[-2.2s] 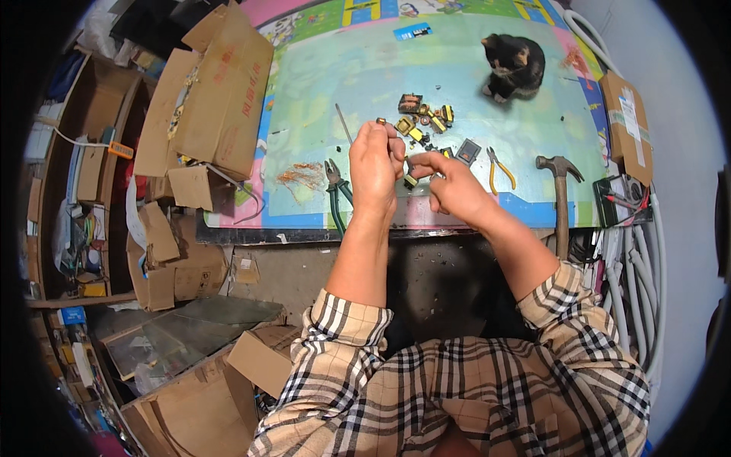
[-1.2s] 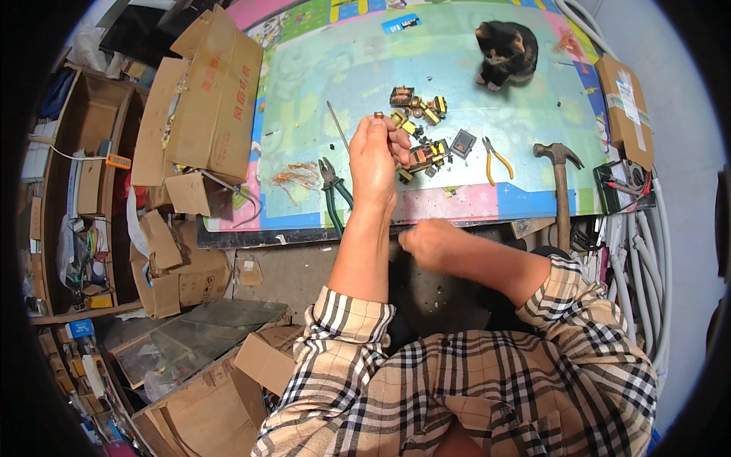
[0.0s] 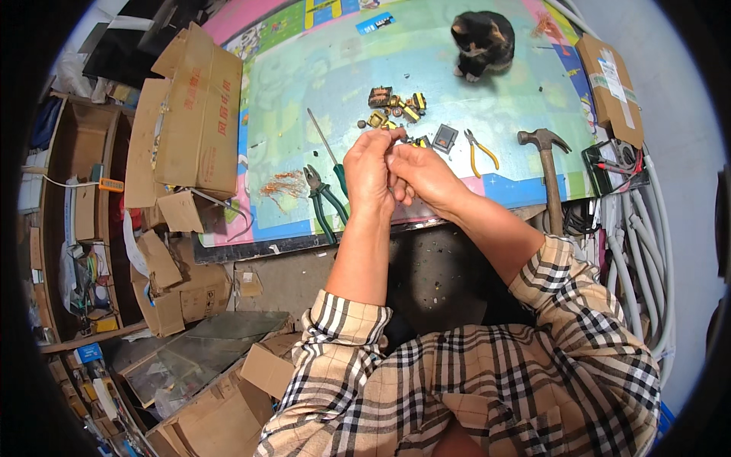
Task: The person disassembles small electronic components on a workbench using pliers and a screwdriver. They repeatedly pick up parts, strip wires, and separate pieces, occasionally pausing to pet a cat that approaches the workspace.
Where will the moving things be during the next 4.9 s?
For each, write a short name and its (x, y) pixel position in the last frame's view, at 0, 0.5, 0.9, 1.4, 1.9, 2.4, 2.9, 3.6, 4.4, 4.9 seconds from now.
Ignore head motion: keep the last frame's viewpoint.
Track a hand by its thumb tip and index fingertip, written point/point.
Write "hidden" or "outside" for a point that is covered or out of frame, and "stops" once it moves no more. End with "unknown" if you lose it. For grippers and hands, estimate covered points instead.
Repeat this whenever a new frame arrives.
small copper-wound inductor coil: (369, 123) (384, 128) (395, 132) (384, 128) (372, 125) (360, 123) (354, 125) (348, 121) hidden hidden
left hand: (384, 133)/(395, 135) (383, 135)/(393, 137) (386, 127)/(394, 127) (379, 126)/(390, 133) (379, 129)/(388, 130) (367, 124)/(385, 131) (358, 129)/(374, 128) (349, 123)/(368, 127) (328, 119)/(357, 136) (336, 126)/(365, 133)
right hand: (390, 162)/(384, 168) (396, 174)/(397, 178) (398, 169)/(399, 171) (396, 186)/(399, 188) (395, 187)/(399, 190) (391, 198)/(397, 201) (400, 190)/(405, 193) (384, 212)/(393, 212) (388, 245)/(398, 244) (413, 248)/(410, 249)

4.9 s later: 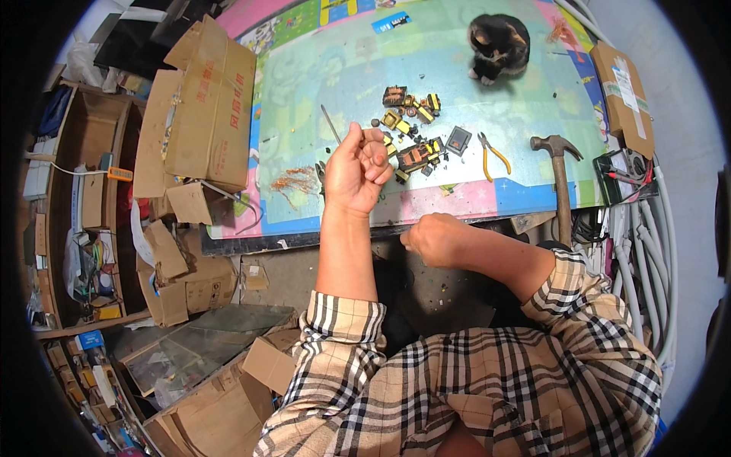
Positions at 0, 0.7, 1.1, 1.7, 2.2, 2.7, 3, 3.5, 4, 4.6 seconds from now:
small copper-wound inductor coil: hidden hidden hidden hidden hidden hidden (404, 142) hidden hidden (369, 151)
left hand: (350, 124)/(379, 132) (364, 120)/(392, 133) (343, 131)/(364, 134) (409, 152)/(420, 155) (406, 149)/(413, 144) (400, 143)/(404, 142) (400, 142)/(404, 141) (391, 135)/(401, 143) (373, 127)/(388, 152) (359, 131)/(383, 148)
right hand: (422, 249)/(419, 250) (393, 188)/(394, 189) (401, 197)/(395, 209) (417, 162)/(401, 165) (414, 164)/(407, 166) (414, 176)/(406, 174) (416, 173)/(410, 172) (409, 188)/(405, 187) (409, 207)/(408, 208) (415, 215)/(414, 215)

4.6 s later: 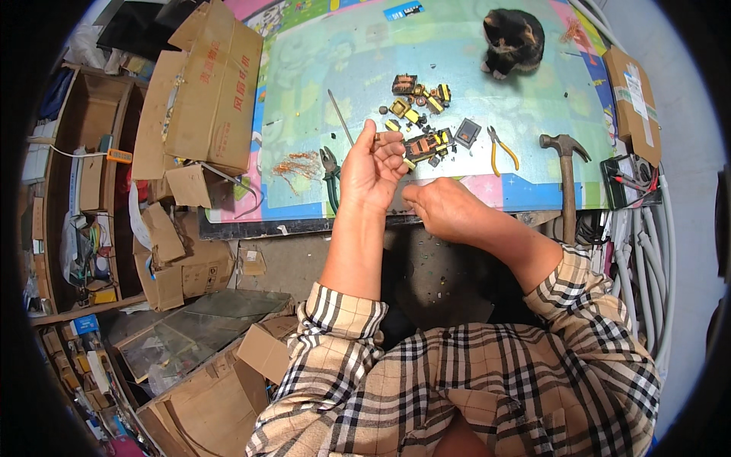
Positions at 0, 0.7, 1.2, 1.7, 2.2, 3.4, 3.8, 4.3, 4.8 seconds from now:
small copper-wound inductor coil: (377, 137) (416, 137) (424, 132) (429, 134) (434, 131) (451, 107) (460, 103) (454, 101) (475, 93)
thin copper wire strand: hidden hidden hidden hidden (424, 140) (424, 125) (427, 122) (421, 122) hidden
left hand: (368, 117)/(392, 136) (403, 120)/(422, 146) (419, 132)/(423, 144) (436, 139)/(439, 140) (420, 146)/(421, 159) (402, 133)/(404, 143) (397, 132)/(397, 143) (389, 132)/(389, 144) (433, 158)/(431, 170)
right hand: (421, 205)/(420, 206) (426, 142)/(427, 130) (427, 138)/(417, 127) (431, 136)/(422, 130) (439, 127)/(435, 135) (460, 101)/(447, 107) (467, 95)/(455, 103) (459, 97)/(450, 99) (474, 94)/(463, 87)

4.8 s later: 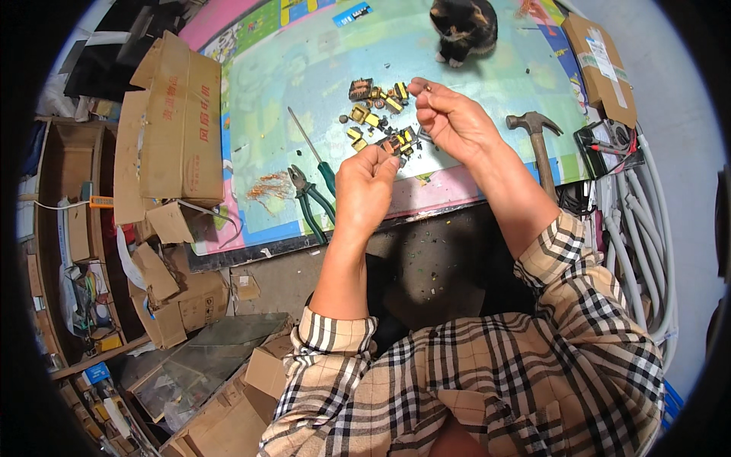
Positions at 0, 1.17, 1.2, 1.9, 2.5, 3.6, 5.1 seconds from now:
small copper-wound inductor coil: (428, 87) (444, 74) (449, 72) (471, 60) (475, 67) (413, 103) hidden
left hand: (395, 161)/(395, 173) (380, 153)/(380, 167) (379, 152)/(380, 166) (247, 188)/(251, 193) (192, 252)/(192, 251) (401, 135)/(392, 116) (324, 136)/(336, 145)
right hand: (427, 88)/(416, 83) (444, 73)/(429, 71) (447, 71)/(433, 69) (473, 59)/(465, 57) (474, 70)/(466, 68) (412, 108)/(400, 116) (435, 107)/(427, 102)

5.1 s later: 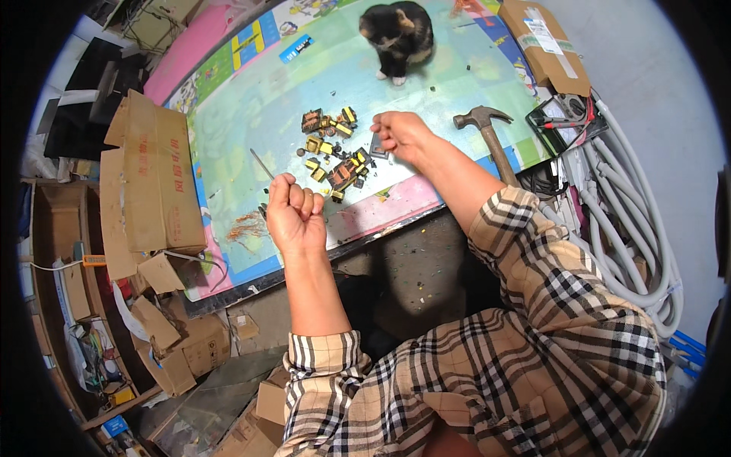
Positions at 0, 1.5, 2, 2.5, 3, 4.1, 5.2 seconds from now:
left hand: (277, 175)/(288, 182) (180, 236)/(189, 225) (193, 221)/(200, 212) (281, 196)/(295, 198) (312, 173)/(306, 149) (229, 205)/(241, 195) (301, 175)/(314, 187)
right hand: (380, 125)/(372, 122) (401, 127)/(394, 109) (300, 204)/(307, 220) (387, 62)/(396, 77) (304, 161)/(309, 176) (310, 208)/(311, 221) (321, 159)/(327, 167)

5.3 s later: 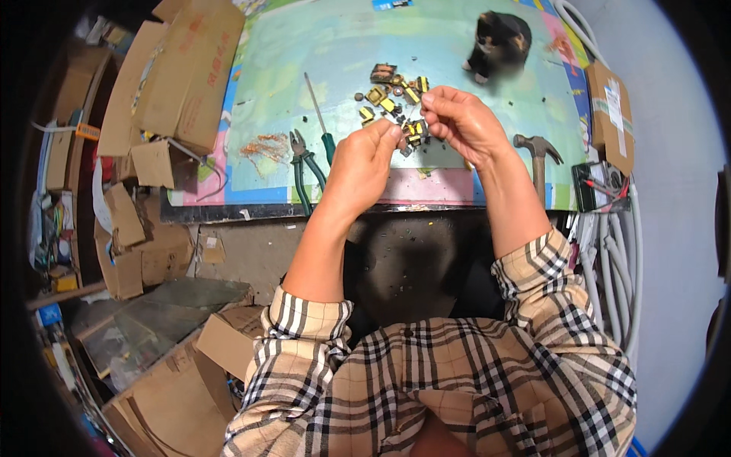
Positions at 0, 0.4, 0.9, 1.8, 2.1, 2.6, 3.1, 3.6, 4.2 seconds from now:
thin copper wire strand: (411, 117) (381, 109) (354, 140) (354, 126) (374, 115) (356, 131) (360, 128) (383, 130) (366, 120)
left hand: (397, 128)/(396, 147) (354, 111)/(369, 116) (323, 103)/(336, 106) (315, 100)/(329, 103) (354, 109)/(365, 118) (342, 92)/(358, 104) (344, 97)/(356, 108) (380, 130)/(384, 145) (348, 98)/(357, 108)
right hand: (424, 96)/(422, 103) (409, 105)/(408, 108) (364, 151)/(374, 127) (372, 139)/(372, 139) (403, 108)/(393, 110) (359, 167)/(358, 164) (376, 149)/(380, 149) (393, 134)/(395, 137) (380, 132)/(379, 134)

